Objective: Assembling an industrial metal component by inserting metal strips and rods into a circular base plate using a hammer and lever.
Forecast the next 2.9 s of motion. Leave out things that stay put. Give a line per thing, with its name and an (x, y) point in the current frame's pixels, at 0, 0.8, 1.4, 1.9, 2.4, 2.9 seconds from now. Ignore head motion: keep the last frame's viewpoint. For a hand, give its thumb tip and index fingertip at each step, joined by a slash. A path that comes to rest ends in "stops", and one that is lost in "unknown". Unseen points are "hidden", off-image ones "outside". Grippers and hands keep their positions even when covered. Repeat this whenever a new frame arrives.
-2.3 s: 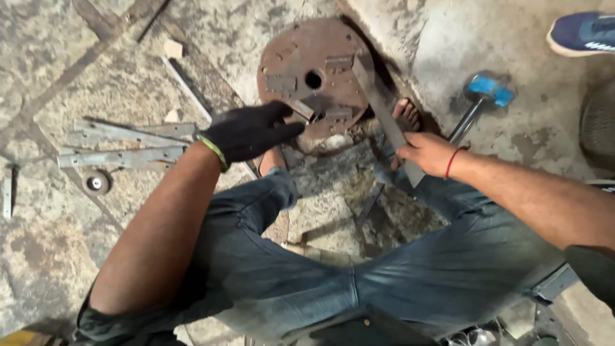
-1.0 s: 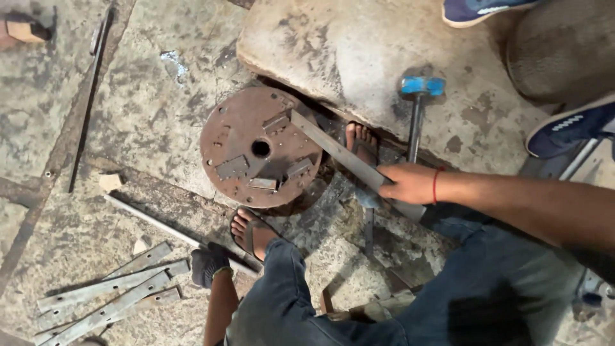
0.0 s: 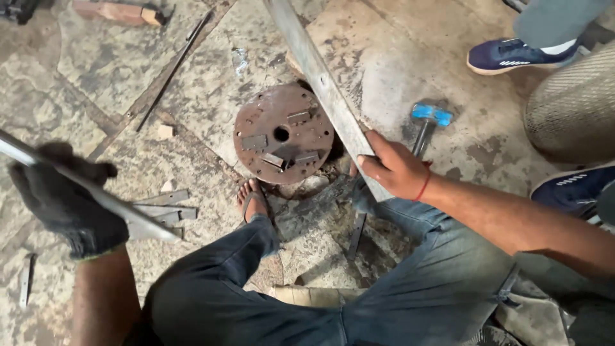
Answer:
wide flat steel strip with holes: (325, 91) (349, 91) (316, 136) (322, 133) (318, 127) (322, 130)
long shiny square steel rod: (77, 183) (272, 132) (284, 140) (292, 141) stops
left hand: (32, 166)/(60, 157) (287, 126)/(289, 124) (262, 97)/(279, 106) (264, 100)/(283, 94) (266, 99)/(280, 102) (269, 95)/(284, 93)
right hand: (359, 159)/(352, 140) (357, 165)/(366, 150) (346, 198)/(345, 193) (348, 196)/(350, 189) (345, 191)/(346, 183) (347, 197)/(353, 187)

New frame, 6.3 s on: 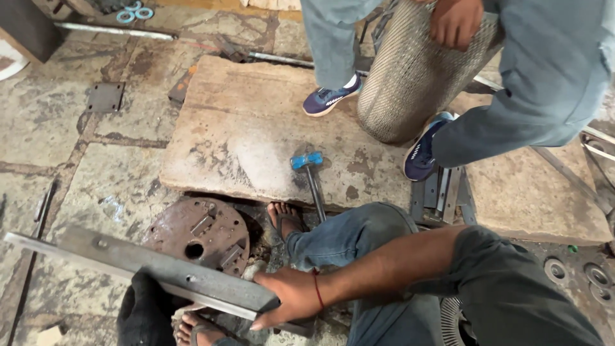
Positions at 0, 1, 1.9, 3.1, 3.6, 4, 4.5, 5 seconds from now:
wide flat steel strip with holes: (187, 276) (190, 263) (195, 261) (220, 233) (211, 239) (202, 253) stops
long shiny square steel rod: (154, 283) (172, 278) (185, 275) (170, 279) (173, 279) (182, 277) stops
left hand: (137, 297)/(159, 287) (127, 267)/(150, 255) (136, 264)/(159, 252) (133, 263)/(152, 259) (141, 266)/(163, 262) (148, 262)/(171, 256) stops
right hand: (260, 331)/(263, 294) (248, 296)/(253, 279) (253, 311)/(253, 281) (261, 252)/(269, 255) (259, 277)/(260, 266) (253, 289)/(253, 271) (251, 301)/(249, 271) (257, 314)/(250, 265)

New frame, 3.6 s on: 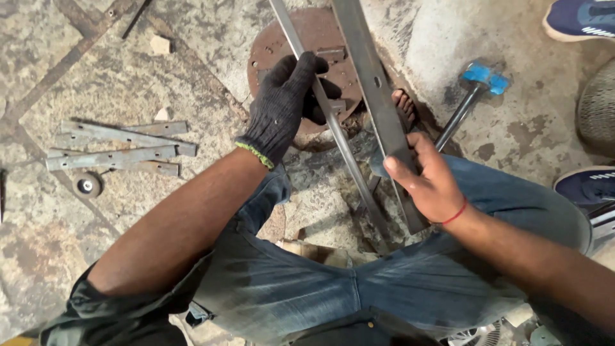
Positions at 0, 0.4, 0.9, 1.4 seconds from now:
wide flat steel strip with holes: (376, 85) (358, 93) stops
right hand: (387, 165)/(392, 153) (376, 171)/(386, 154) (365, 178)/(384, 151) (357, 191)/(388, 146)

